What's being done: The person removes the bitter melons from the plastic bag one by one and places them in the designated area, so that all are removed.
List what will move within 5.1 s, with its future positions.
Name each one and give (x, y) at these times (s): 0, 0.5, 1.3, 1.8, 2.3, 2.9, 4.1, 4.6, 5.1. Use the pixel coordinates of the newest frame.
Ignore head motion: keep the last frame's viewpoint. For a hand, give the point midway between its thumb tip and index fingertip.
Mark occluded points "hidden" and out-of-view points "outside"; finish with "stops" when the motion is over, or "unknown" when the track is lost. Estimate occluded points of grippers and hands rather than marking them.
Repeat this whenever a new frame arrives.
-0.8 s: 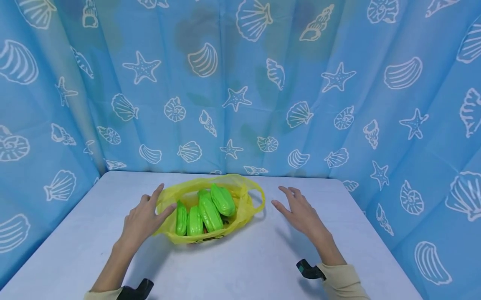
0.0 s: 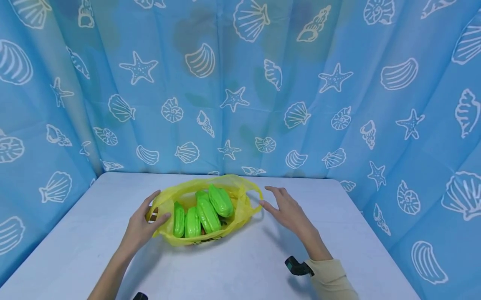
green bitter melon: (220, 201) (220, 201) (220, 201) (220, 201) (220, 200) (219, 200) (221, 200) (227, 199) (238, 195)
right hand: (265, 194) (252, 192) (235, 193) (229, 196) (228, 198) (227, 201) (226, 200) (232, 198) (243, 196)

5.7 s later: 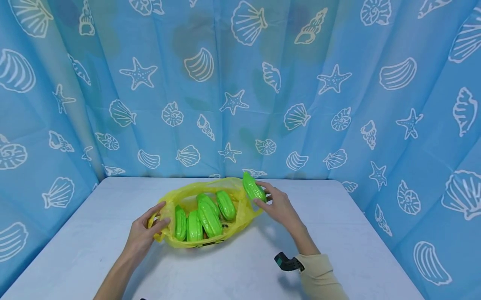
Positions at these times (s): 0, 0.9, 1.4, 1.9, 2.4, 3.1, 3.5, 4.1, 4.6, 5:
green bitter melon: (253, 188) (272, 189) (273, 194) stops
right hand: (258, 190) (275, 189) (277, 193) (276, 194) (276, 195) (278, 196) (280, 194) (279, 188) (273, 186) (265, 188)

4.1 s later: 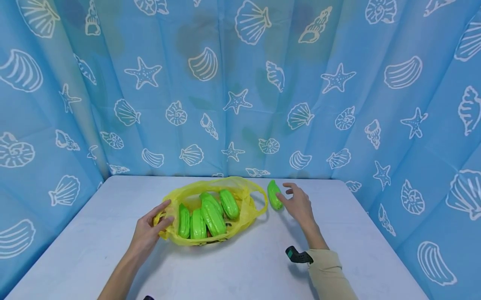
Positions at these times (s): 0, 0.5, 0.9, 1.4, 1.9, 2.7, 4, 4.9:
right hand: (282, 187) (276, 185) (269, 187) (260, 190) (250, 197) (242, 202) (231, 195) (229, 194)

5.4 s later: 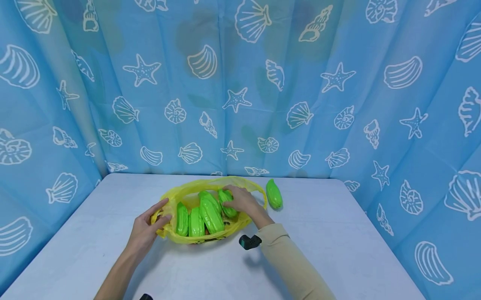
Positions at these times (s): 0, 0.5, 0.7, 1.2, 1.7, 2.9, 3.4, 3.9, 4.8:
green bitter melon: (227, 203) (227, 204) (227, 204) (227, 204) (229, 202) (240, 204) (248, 204) (256, 200) (271, 193)
right hand: (227, 194) (227, 195) (228, 195) (228, 194) (229, 192) (241, 197) (248, 196) (257, 192) (273, 186)

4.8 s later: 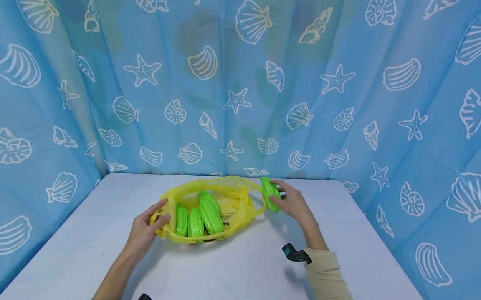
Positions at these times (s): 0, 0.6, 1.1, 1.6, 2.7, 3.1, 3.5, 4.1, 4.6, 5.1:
green bitter melon: (271, 194) (282, 191) (288, 191) (288, 194) stops
right hand: (273, 187) (285, 183) (292, 185) (292, 188) (291, 192) (292, 192) (294, 189) (290, 183) (282, 180) (272, 180)

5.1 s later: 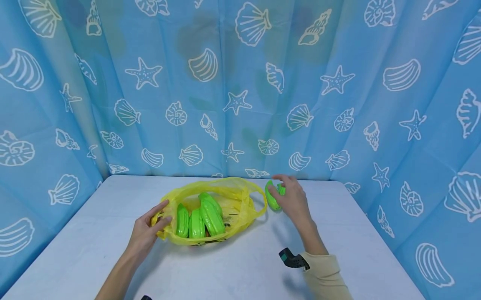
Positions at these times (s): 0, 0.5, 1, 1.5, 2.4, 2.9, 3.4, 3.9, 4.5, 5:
right hand: (273, 181) (266, 181) (257, 185) (249, 190) (233, 205) (227, 205) (218, 208) stops

